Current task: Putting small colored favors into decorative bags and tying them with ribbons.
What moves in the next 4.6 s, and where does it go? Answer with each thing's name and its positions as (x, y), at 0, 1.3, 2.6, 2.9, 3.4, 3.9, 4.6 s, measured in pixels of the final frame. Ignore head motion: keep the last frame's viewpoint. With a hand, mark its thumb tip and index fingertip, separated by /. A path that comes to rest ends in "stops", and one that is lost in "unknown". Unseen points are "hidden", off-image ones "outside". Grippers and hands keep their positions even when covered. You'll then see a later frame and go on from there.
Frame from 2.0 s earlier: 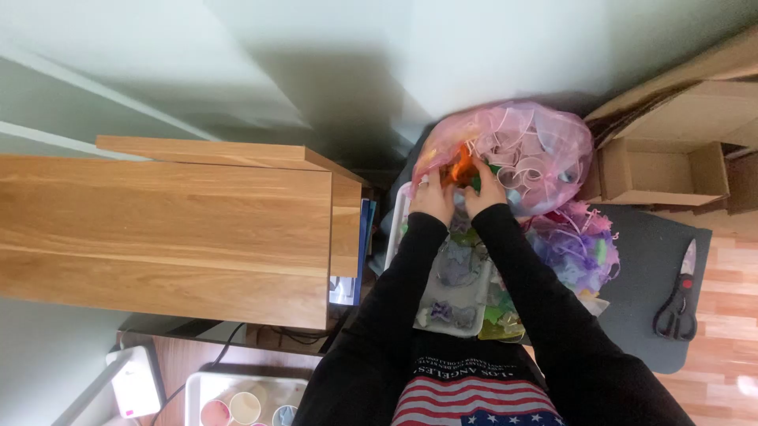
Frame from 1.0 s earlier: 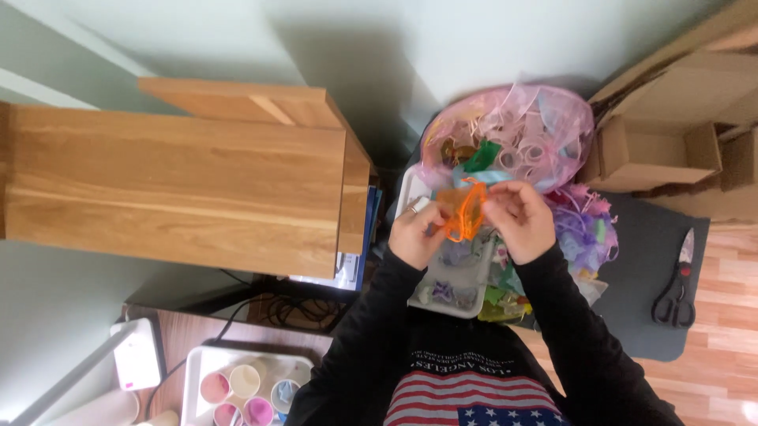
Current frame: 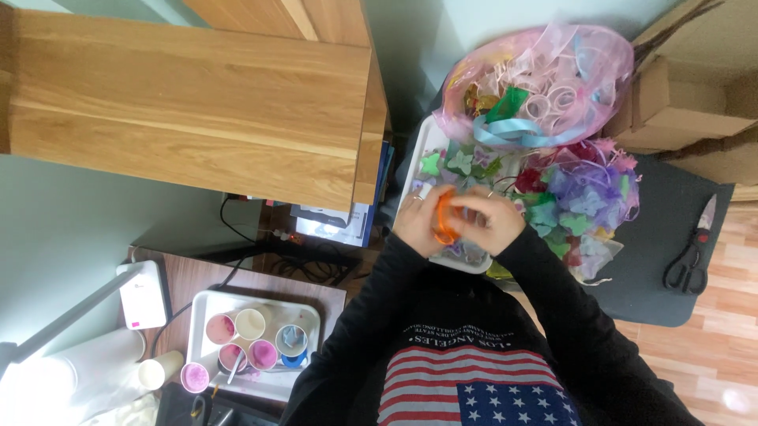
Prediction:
orange organza pouch: (447, 219) (444, 211) (450, 198) (463, 203) (457, 206) (447, 197) (468, 207)
purple butterfly favor: hidden (468, 196) hidden (450, 206) (444, 213) (438, 218) (451, 221)
left hand: (459, 229)/(451, 186) (458, 218)/(444, 181) (470, 210)/(450, 169) (464, 220)/(460, 177) (454, 210)/(460, 195) (440, 201)/(439, 173) (453, 203)/(457, 180)
right hand: (453, 225)/(451, 203) (468, 207)/(484, 182) (461, 208)/(461, 196) (480, 192)/(482, 183) (480, 191)/(480, 180) (433, 249)/(425, 217) (508, 176)/(507, 148)

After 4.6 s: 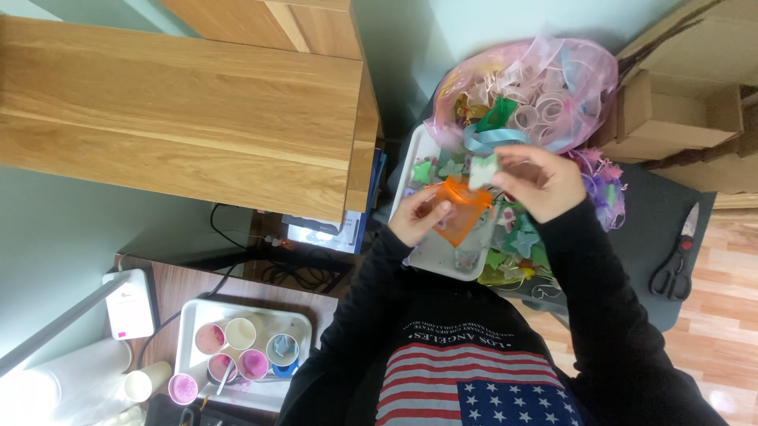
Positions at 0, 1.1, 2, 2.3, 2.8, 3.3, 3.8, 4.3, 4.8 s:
orange organza pouch: (461, 211) (456, 230) (456, 208) (459, 206) (466, 203) (462, 209) (458, 202) (456, 200) (463, 189)
light green butterfly favor: (482, 172) (469, 214) (466, 194) (462, 205) (460, 207) (459, 209) (455, 206) (450, 205) hidden
left hand: (446, 207)/(450, 184) (445, 207)/(462, 197) (448, 191)/(456, 185) (453, 191)/(467, 179) (461, 194)/(475, 184) (449, 184)/(469, 181) (442, 184)/(466, 181) (432, 180)/(447, 169) (418, 171)/(435, 174)
right hand: (499, 181)/(498, 153) (488, 220)/(471, 203) (475, 206)/(471, 180) (479, 209)/(472, 190) (475, 211)/(474, 189) (476, 203)/(482, 196) (477, 207)/(479, 195) (491, 210)/(485, 195) (525, 196)/(523, 183)

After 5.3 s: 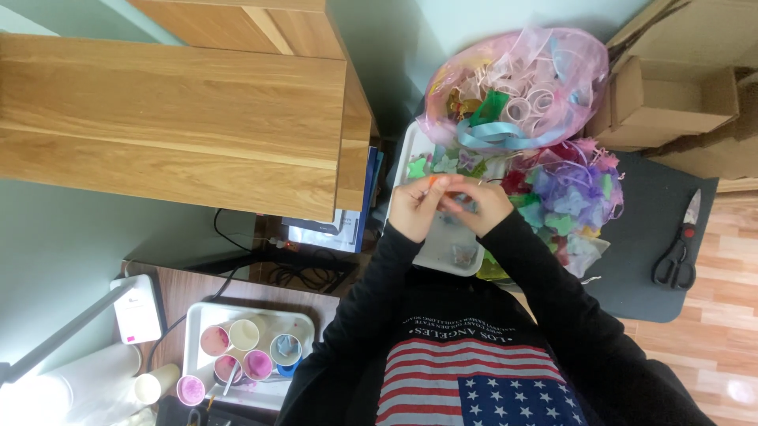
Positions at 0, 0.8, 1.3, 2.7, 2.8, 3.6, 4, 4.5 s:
orange organza pouch: (443, 189) (461, 201) stops
green organza pouch: (489, 108) (489, 108) (489, 108) (498, 142) (490, 151) (460, 231) (446, 222) (446, 229)
left hand: (444, 180)/(459, 180) (446, 192)/(430, 174) (460, 155)/(462, 142) (475, 168)/(477, 164) (468, 177)/(466, 179) (453, 238)/(437, 245) (452, 231)/(437, 244) (459, 251)/(447, 194)
right hand: (451, 210)/(446, 187) (472, 185)/(474, 179) (485, 132)/(482, 123) (545, 150)/(547, 135) (522, 168)/(534, 142) (477, 222)/(477, 215) (453, 239)/(451, 226) (447, 243)/(445, 221)

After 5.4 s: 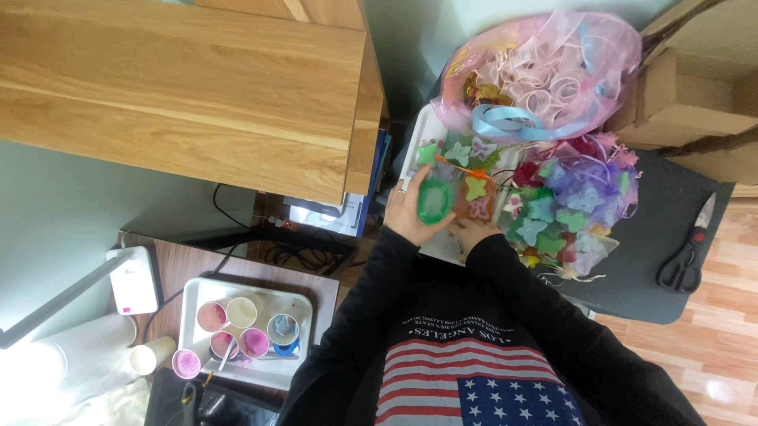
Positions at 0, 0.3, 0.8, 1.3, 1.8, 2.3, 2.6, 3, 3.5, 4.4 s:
green organza pouch: (434, 200) (429, 199) (432, 200) (440, 201) (444, 199) (439, 199) (457, 208) (461, 208) (418, 199) (412, 198)
light blue butterfly favor: hidden (460, 235) (477, 196) (457, 193) (458, 204) (459, 215) (459, 222) (457, 222) (407, 219) (400, 217)
left hand: (451, 215)/(427, 165) (446, 213)/(419, 163) (448, 216)/(423, 165) (452, 217)/(435, 164) (458, 215)/(440, 162) (453, 206)/(431, 160) (462, 218)/(447, 165) (453, 210)/(440, 162) (404, 205)/(382, 169) (396, 202)/(378, 174)
right hand: (464, 258)/(453, 232) (455, 245)/(453, 224) (498, 177)/(471, 182) (467, 196)/(474, 182) (452, 206)/(461, 197) (439, 214)/(444, 206) (463, 190)/(465, 185) (470, 189)/(474, 184) (457, 177)/(458, 168) (430, 228)/(423, 206)

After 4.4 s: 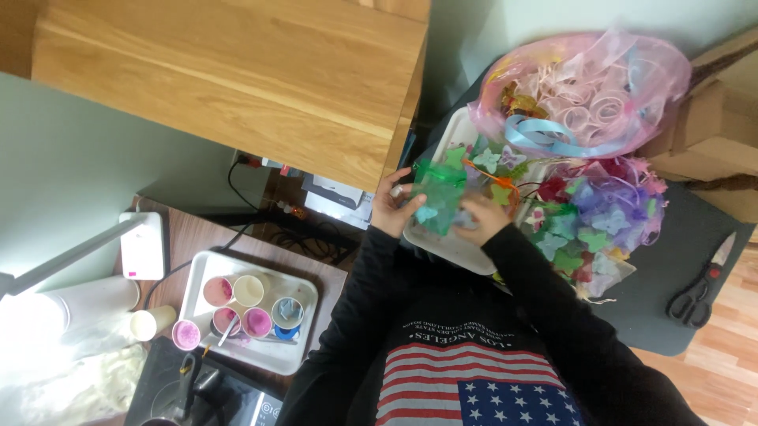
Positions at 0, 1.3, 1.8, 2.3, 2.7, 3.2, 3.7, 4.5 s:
green organza pouch: (439, 196) (482, 210) (489, 206) (503, 204) (495, 196) (497, 189) (495, 181) (498, 196)
light blue butterfly favor: (426, 214) (469, 216) (474, 216) hidden hidden hidden hidden hidden
pale blue-gray butterfly favor: (465, 218) (496, 193) (499, 201) hidden hidden hidden hidden hidden
left hand: (423, 199)/(408, 169) (481, 197)/(474, 165) (482, 196)/(480, 167) (482, 189)/(489, 182) (488, 183)/(494, 174) (479, 176)/(485, 170) (455, 161)/(465, 165) (494, 178)/(503, 178)
right hand: (452, 230)/(448, 207) (508, 204)/(514, 193) (491, 224)/(505, 176) (509, 215)/(508, 184) (515, 209)/(515, 197) (529, 204)/(530, 192) (557, 198)/(555, 182) (482, 216)/(492, 173)

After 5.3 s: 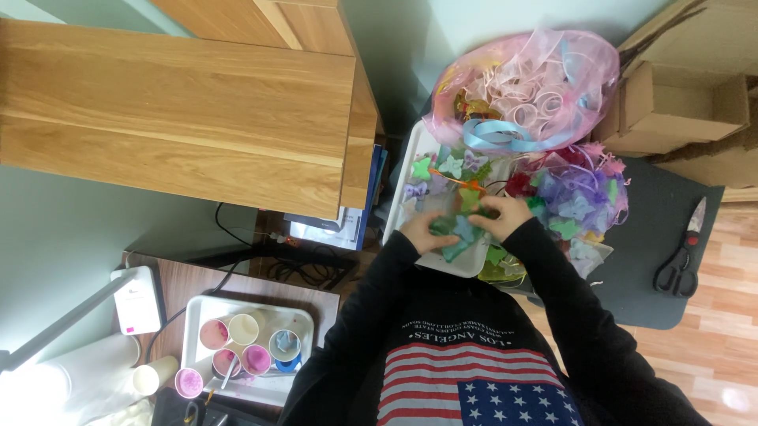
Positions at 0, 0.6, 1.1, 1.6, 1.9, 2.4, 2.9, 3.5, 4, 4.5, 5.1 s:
green organza pouch: (457, 233) (463, 241) (463, 243) (468, 250) stops
light blue butterfly favor: (463, 230) (465, 242) (464, 243) (473, 246) stops
olive gold organza pouch: (474, 108) (474, 108) (474, 108) (474, 108) (474, 108) (474, 108) (500, 106) (507, 110) (498, 121) (493, 122) (502, 138)
large pink mesh bag with blue ribbon: (523, 92) (523, 92) (523, 92) (523, 92) (523, 92) (527, 100) (532, 104) (535, 109) (534, 108) (537, 104) (534, 94)
left hand: (456, 241)/(452, 222) (455, 245)/(452, 227) (450, 228)/(452, 218) (466, 179)/(463, 169) (471, 132)/(472, 108) (471, 113)/(460, 102) (484, 116)/(474, 100) (482, 119)/(471, 115) (469, 117)/(470, 110) (471, 116)/(469, 102) (485, 141)/(483, 152)
right hand: (470, 219)/(475, 211) (474, 233)/(475, 226) (488, 238)/(487, 240) (483, 185)/(485, 176) (486, 127)/(482, 109) (491, 113)/(501, 76) (503, 114)/(525, 79) (506, 119)/(521, 85) (514, 112)/(535, 80) (507, 126)/(506, 98) (506, 150)/(507, 133)

